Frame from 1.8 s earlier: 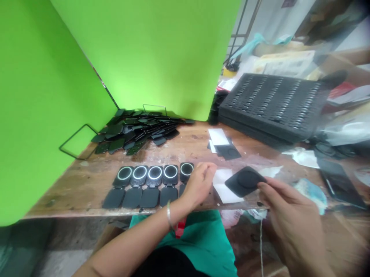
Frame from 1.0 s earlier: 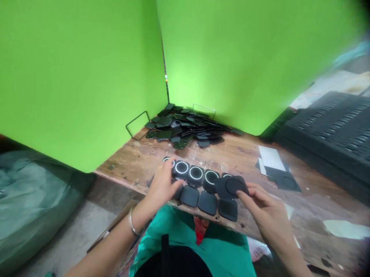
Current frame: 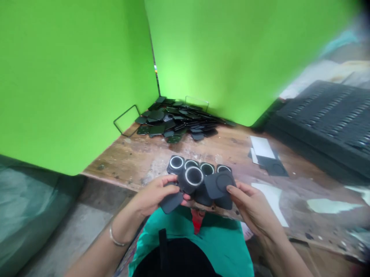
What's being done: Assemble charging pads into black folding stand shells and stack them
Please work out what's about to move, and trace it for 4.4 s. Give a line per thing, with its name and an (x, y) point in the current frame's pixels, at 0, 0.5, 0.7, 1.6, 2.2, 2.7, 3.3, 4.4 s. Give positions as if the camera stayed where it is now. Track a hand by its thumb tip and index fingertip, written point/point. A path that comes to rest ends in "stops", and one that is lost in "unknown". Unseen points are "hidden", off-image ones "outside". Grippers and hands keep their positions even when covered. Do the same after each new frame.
black folding charger stand: (182, 190) (217, 207) (218, 206) (216, 208) (214, 208) (215, 208) (214, 205) (215, 209)
black cover pad with ring: (220, 184) (228, 196) (227, 195) (226, 196) (225, 196) (225, 197) (224, 195) (223, 199)
white backing paper: (272, 200) (272, 200) (272, 200) (272, 200) (272, 200) (272, 200) (272, 200) (271, 186)
left hand: (185, 190)/(188, 182) (217, 205)/(221, 196) (219, 205)/(222, 198) (219, 206)/(222, 200) (217, 207)/(221, 199) (217, 207)/(222, 200) (217, 196)/(219, 194) (218, 201)/(221, 200)
right hand: (226, 186)/(226, 192) (236, 196)/(231, 197) (236, 196)/(231, 197) (234, 196)/(232, 200) (232, 195)/(232, 201) (232, 196)/(233, 204) (231, 194)/(233, 205) (228, 196)/(241, 199)

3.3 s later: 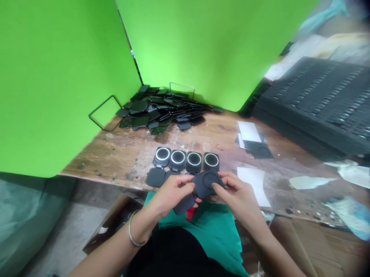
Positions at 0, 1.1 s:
white backing paper: (254, 183) (252, 170)
right hand: (213, 182)/(215, 192) (211, 184)/(224, 185)

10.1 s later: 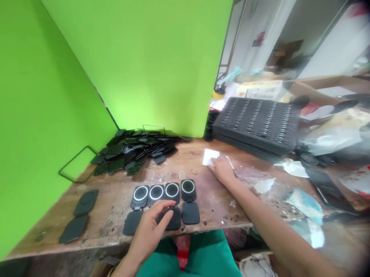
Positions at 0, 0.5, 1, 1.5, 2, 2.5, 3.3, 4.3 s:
black cover pad with ring: hidden (202, 167) (168, 211) (165, 221) (183, 217) (181, 197) (201, 187) outside
black cover pad with ring: hidden (186, 161) (152, 196) (155, 204) (153, 194) (155, 229) (138, 246) (149, 252)
white backing paper: (210, 157) (195, 164) (162, 204) (162, 212) (172, 202) (187, 221) (177, 217) hidden
left hand: (172, 211)/(176, 205) (180, 206)/(180, 195) (164, 199)/(166, 191) (161, 202)/(165, 197) (167, 202)/(165, 198) (181, 213)/(175, 206) (168, 221)/(165, 221) (182, 229)/(183, 242)
right hand: (209, 164)/(212, 163) (206, 169)/(205, 170) (177, 201)/(172, 188) (177, 210)/(167, 205) (193, 220)/(190, 220) (184, 207)/(180, 195) (210, 180)/(212, 184) (255, 263)/outside

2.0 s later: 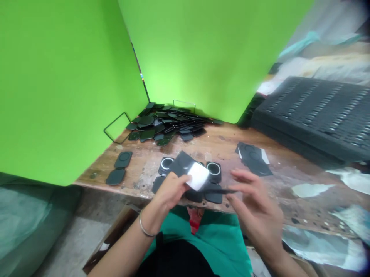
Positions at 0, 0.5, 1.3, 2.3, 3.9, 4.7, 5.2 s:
black folding charger stand: (163, 175) (163, 175) (163, 175) (163, 175) (160, 177) (185, 202) (185, 203)
black cover pad with ring: (219, 191) (213, 173) (232, 170) (276, 273) (193, 171) (202, 191) (202, 193)
black cover pad with ring: (182, 165) (184, 193) (168, 202) (178, 210) (149, 186) (160, 195) (161, 196)
white backing paper: (198, 176) (213, 195) (203, 190) hidden hidden hidden hidden
left hand: (195, 175)/(193, 171) (211, 187)/(204, 180) (196, 191)/(192, 190) (210, 201)/(209, 212) (159, 176)/(155, 163) (186, 190)/(191, 183) (187, 191)/(192, 185)
right hand: (229, 196)/(227, 195) (215, 183)/(213, 171) (246, 165)/(245, 169) (279, 253)/outside (198, 170)/(204, 176) (212, 187)/(212, 191) (211, 188)/(213, 194)

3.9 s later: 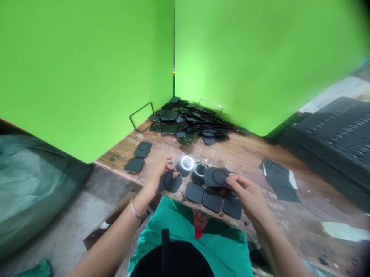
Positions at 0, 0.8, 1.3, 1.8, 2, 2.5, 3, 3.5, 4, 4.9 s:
black folding charger stand: (179, 174) (208, 208) (208, 209) (207, 209) (206, 209) (206, 210) (206, 207) (204, 206) (204, 207) (197, 214)
black cover pad with ring: (217, 177) (228, 202) (227, 203) (225, 203) (225, 203) (224, 203) (222, 201) (221, 198) (219, 198) (213, 203)
black cover pad with ring: (166, 181) (182, 195) (183, 196) (183, 196) (182, 196) (181, 195) (183, 196) (180, 200) (179, 203) (171, 210)
left hand: (178, 173)/(174, 159) (212, 197)/(215, 190) (212, 198)/(215, 191) (211, 197)/(214, 189) (210, 197)/(213, 191) (210, 196)/(212, 192) (210, 195)/(211, 188) (208, 194)/(208, 188) (211, 196)/(209, 191) (202, 200)/(203, 194)
right hand: (226, 178)/(228, 184) (242, 200)/(238, 203) (241, 201)/(239, 207) (238, 201)/(238, 206) (238, 201)/(238, 207) (236, 201)/(236, 206) (233, 200)/(238, 208) (232, 198)/(235, 208) (231, 197)/(233, 207) (221, 188)/(220, 202)

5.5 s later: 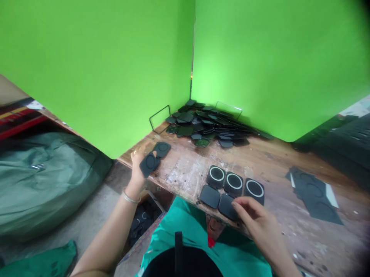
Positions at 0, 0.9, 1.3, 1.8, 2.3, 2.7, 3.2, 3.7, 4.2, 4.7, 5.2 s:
black folding charger stand: (213, 187) (213, 187) (214, 185) (204, 182) (209, 202) (212, 216) (213, 217) stops
black cover pad with ring: (149, 164) (218, 261) (256, 203) (254, 199) (244, 199) (233, 208) (231, 209) (231, 209) (230, 208) stops
left hand: (158, 151)/(156, 146) (217, 171)/(210, 165) (212, 190)/(211, 170) (208, 177)/(195, 162) (216, 207)/(219, 190) (219, 214)/(230, 199) (221, 217)/(234, 204) (225, 217)/(236, 204) (220, 207)/(229, 198) (220, 206)/(231, 195) (222, 207)/(232, 195)
right hand: (232, 204)/(233, 207) (249, 274)/outside (278, 217)/(282, 228) (274, 205)/(269, 208) (261, 202)/(258, 203) (249, 208)/(250, 214) (245, 208)/(248, 215) (245, 208)/(248, 215) (244, 206)/(248, 217) stops

